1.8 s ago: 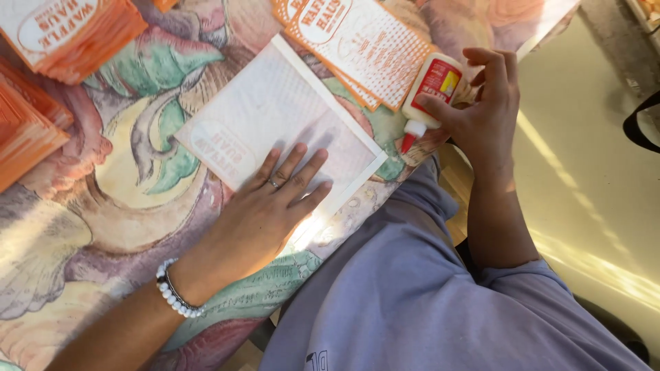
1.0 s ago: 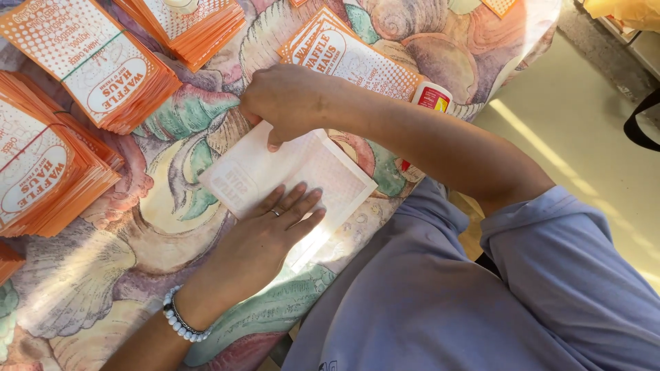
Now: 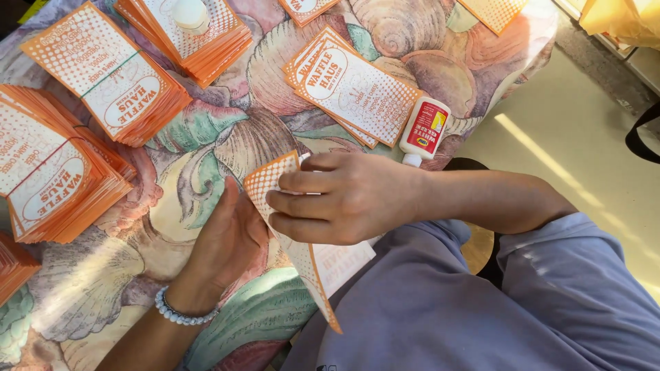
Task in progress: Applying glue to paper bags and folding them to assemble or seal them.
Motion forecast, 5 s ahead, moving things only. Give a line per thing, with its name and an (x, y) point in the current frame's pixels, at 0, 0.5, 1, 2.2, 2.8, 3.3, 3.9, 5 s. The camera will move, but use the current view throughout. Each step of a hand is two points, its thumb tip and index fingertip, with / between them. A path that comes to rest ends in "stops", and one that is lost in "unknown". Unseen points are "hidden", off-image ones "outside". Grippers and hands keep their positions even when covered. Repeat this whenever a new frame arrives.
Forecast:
orange and white Waffle Haus paper bag: (307, 235) (312, 229) (313, 211) (351, 166) (335, 152) (328, 149) (346, 151) (386, 136)
left hand: (231, 177)/(285, 168) (273, 194)/(281, 189) (278, 206)/(267, 224) (323, 143)/(323, 137) (304, 140)/(309, 135) (312, 150)/(314, 148) (283, 152)/(257, 72) (309, 136)/(302, 132)
right hand: (281, 226)/(277, 218) (312, 213)/(304, 206) (355, 182)/(331, 89) (386, 128)/(414, 100) (370, 126)/(381, 95) (329, 146)/(336, 138) (373, 168)/(383, 97) (449, 103)/(516, 27)

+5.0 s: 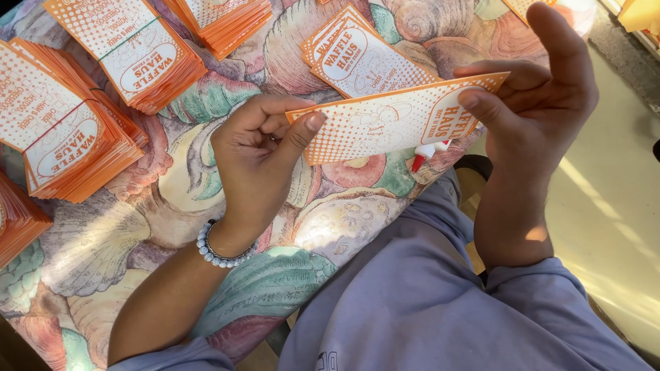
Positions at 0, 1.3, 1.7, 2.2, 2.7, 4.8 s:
orange and white Waffle Haus paper bag: (394, 122) (312, 186) (305, 186) (306, 186) (302, 188) hidden
left hand: (315, 115)/(309, 111) (321, 247)/(308, 190) (313, 243)/(298, 185) (296, 244)/(276, 190) (299, 247)/(274, 189) (348, 120)/(346, 99)
right hand: (461, 92)/(540, 16) (323, 137)/(319, 129) (309, 168)/(289, 165) (348, 123)/(338, 126) (312, 148)/(307, 152) unknown

